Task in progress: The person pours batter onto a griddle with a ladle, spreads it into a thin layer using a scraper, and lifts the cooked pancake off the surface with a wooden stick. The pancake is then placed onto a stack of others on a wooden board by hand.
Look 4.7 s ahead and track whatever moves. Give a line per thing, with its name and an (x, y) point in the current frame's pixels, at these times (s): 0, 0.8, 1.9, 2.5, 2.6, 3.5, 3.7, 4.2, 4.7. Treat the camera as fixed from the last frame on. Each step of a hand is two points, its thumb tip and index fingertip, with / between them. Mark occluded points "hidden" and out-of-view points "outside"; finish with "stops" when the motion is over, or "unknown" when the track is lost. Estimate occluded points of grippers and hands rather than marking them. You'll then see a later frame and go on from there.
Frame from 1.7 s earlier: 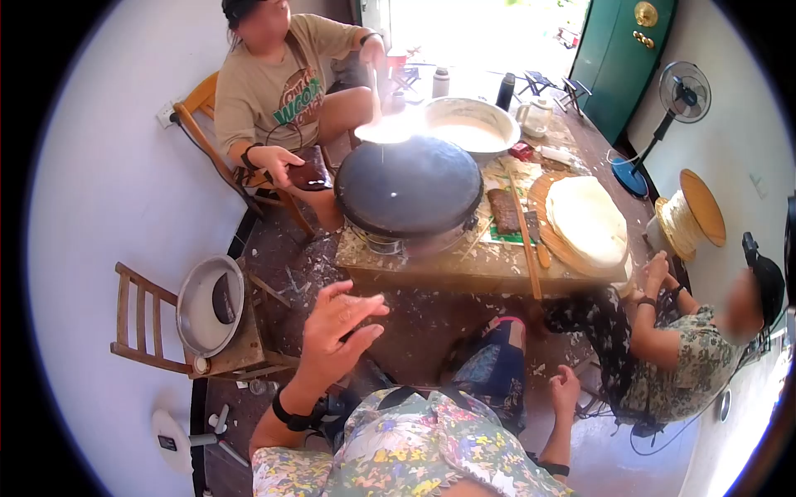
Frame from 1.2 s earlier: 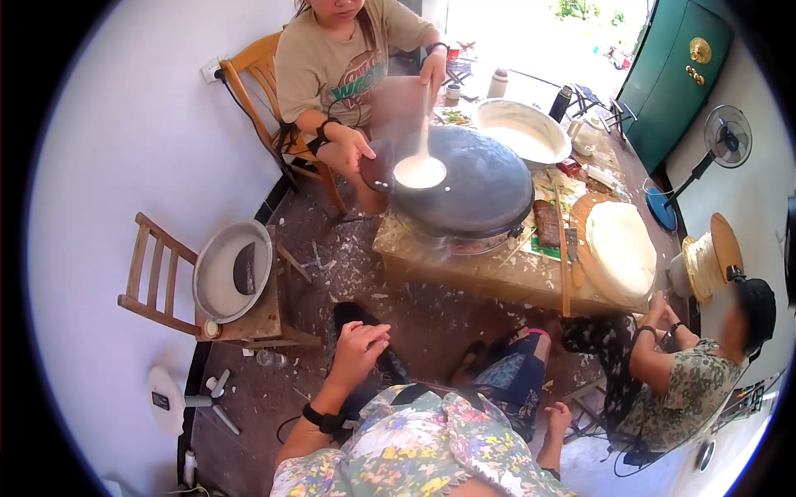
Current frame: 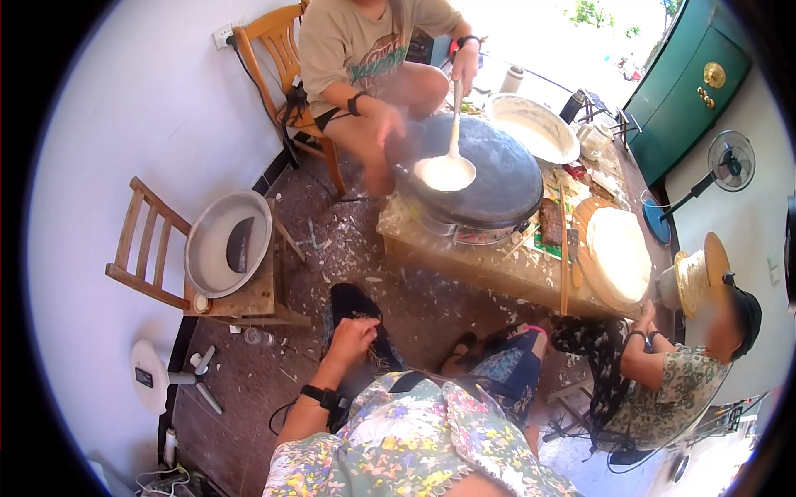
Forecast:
left hand: (375, 332)/(377, 323) (378, 332)/(381, 322) (382, 326)/(384, 318) (397, 318)/(400, 313) (388, 320)/(392, 315) stops

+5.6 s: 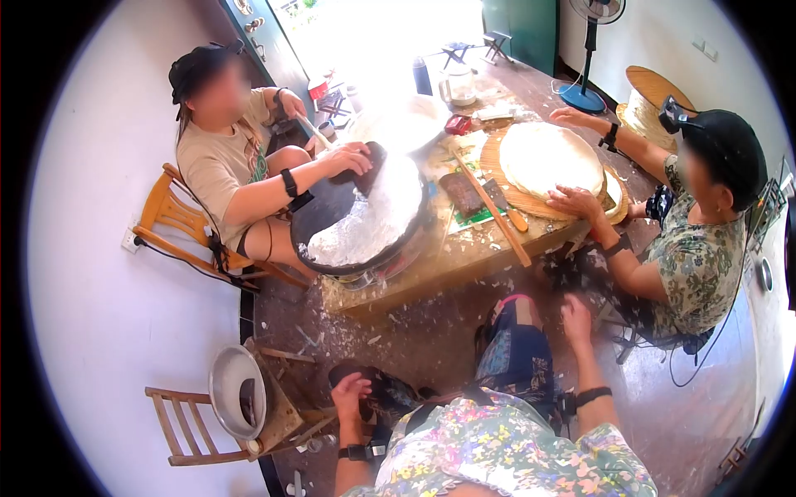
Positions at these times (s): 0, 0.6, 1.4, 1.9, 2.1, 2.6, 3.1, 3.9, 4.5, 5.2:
long wooden stick: (491, 207) (487, 194) (461, 201) (478, 236) (480, 206) (469, 194) (465, 192) (457, 178) (432, 169) (449, 194)
right hand: (564, 307)/(565, 297) (516, 240)/(516, 219) (513, 253)/(504, 232) (550, 291)/(536, 269) (543, 269)/(531, 247) (525, 236)/(509, 218) (528, 241)/(513, 218) (518, 212)/(503, 197) (488, 196)/(470, 184) (516, 235)/(500, 217)

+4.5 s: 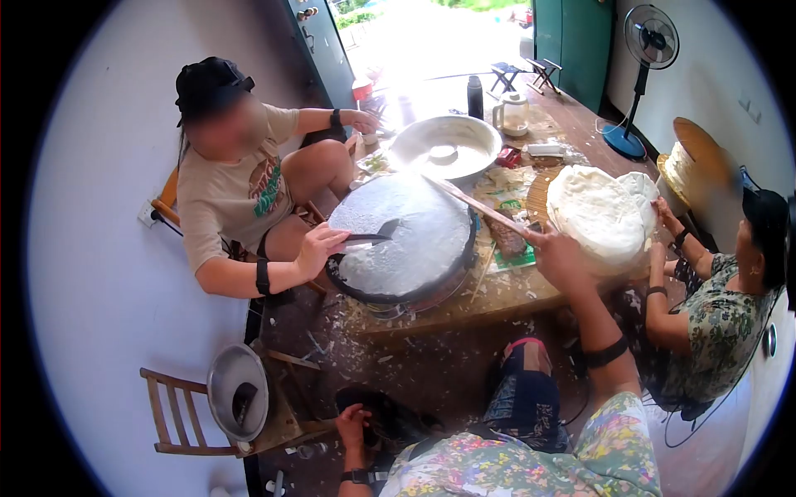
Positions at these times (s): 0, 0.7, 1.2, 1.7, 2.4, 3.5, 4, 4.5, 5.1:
long wooden stick: (488, 210) (501, 240) (523, 305) (514, 334) (441, 378) (413, 382) (344, 385) (224, 391) (295, 365)
left hand: (361, 411)/(362, 404) (361, 415)/(362, 407) (364, 414)/(366, 406) (363, 415)/(364, 408) (365, 421)/(366, 413) (394, 422)/(396, 411) (433, 434)/(444, 393) (341, 431)/(345, 421) (323, 442)/(319, 431)
right hand: (542, 250)/(524, 233) (560, 293)/(548, 272) (579, 372)/(570, 353) (574, 399)/(567, 385) (541, 417)/(527, 413) (532, 422)/(515, 415) (467, 432)/(457, 415) (518, 406)/(514, 388) (526, 408)/(522, 395)

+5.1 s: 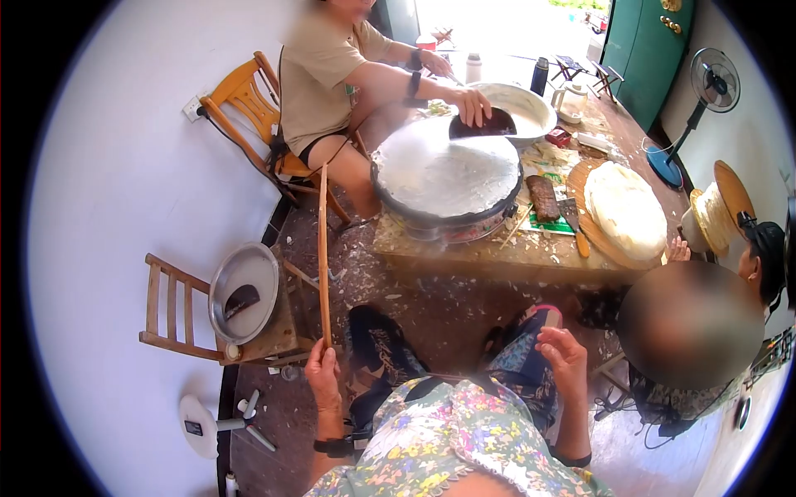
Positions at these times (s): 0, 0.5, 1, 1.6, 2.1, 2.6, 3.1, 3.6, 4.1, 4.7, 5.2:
long wooden stick: (323, 261) (315, 271) (317, 271) (317, 275) (311, 274) (300, 272) (315, 271) (323, 267) (407, 275) (481, 312) (563, 293)
left hand: (328, 347)/(326, 336) (329, 346)/(332, 340) (329, 348)/(333, 344) (327, 347)/(330, 344) (323, 346)/(327, 344) (318, 344)/(323, 340) (325, 345)/(327, 340) (330, 345)/(334, 340) (370, 351)/(370, 342) (417, 363)/(416, 351) (502, 329)/(510, 310)
right hand: (542, 347)/(542, 333) (544, 349)/(544, 335) (543, 349)/(544, 336) (550, 350)/(551, 337) (550, 346)/(548, 332) (548, 344)/(546, 333) (551, 347)/(549, 334) (549, 348)/(548, 335) (547, 353)/(546, 340) (548, 360)/(547, 348) (596, 367)/(596, 356)

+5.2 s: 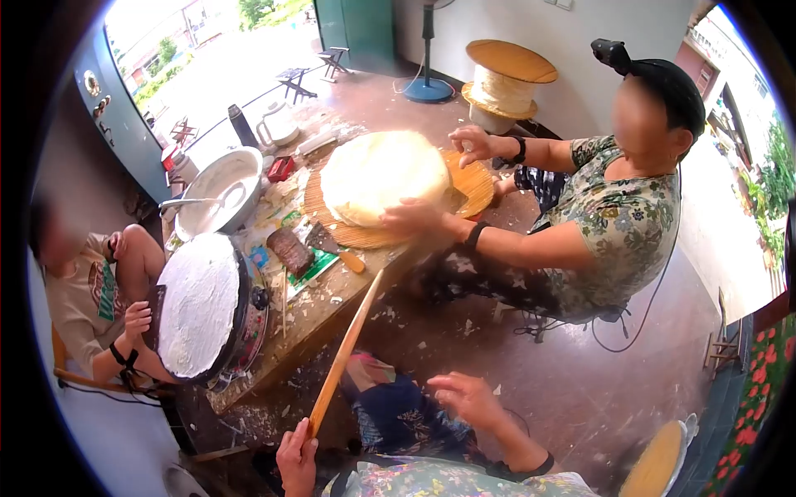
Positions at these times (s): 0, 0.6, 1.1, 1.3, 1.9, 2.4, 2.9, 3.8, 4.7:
long wooden stick: (343, 354) (350, 313) (346, 292) (342, 291) (367, 316) (385, 392) (403, 395) outside outside
left hand: (312, 441)/(304, 419) (332, 398)/(324, 380) (329, 370)/(321, 353) (326, 367)/(318, 348) (332, 397)/(323, 386) (339, 442)/(329, 431) (332, 462)/(325, 450) outside outside
right hand: (439, 394)/(431, 383) (448, 376)/(442, 366) (449, 378)/(442, 369) (450, 382)/(444, 372) (442, 388)/(435, 378) (419, 391)/(414, 380) (408, 402)/(400, 405) (381, 414)/(375, 413) (340, 427)/(335, 424)

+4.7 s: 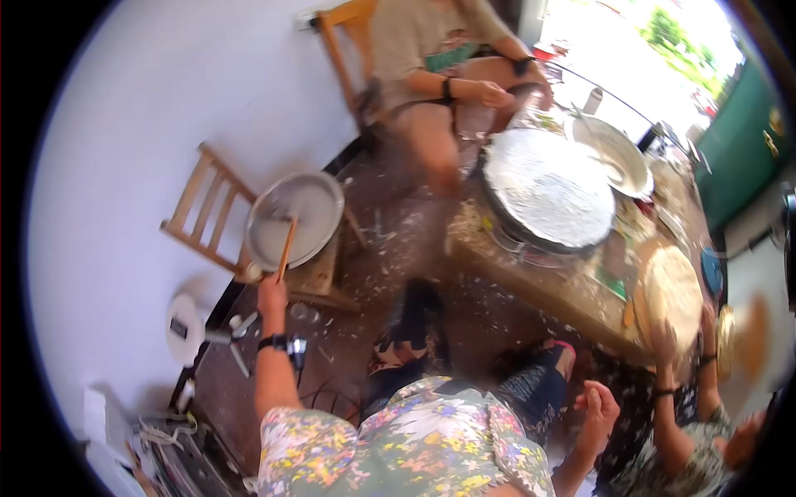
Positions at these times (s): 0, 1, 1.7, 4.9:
left hand: (281, 281)/(280, 271) (276, 279)/(274, 270) (280, 292)/(286, 290) unknown

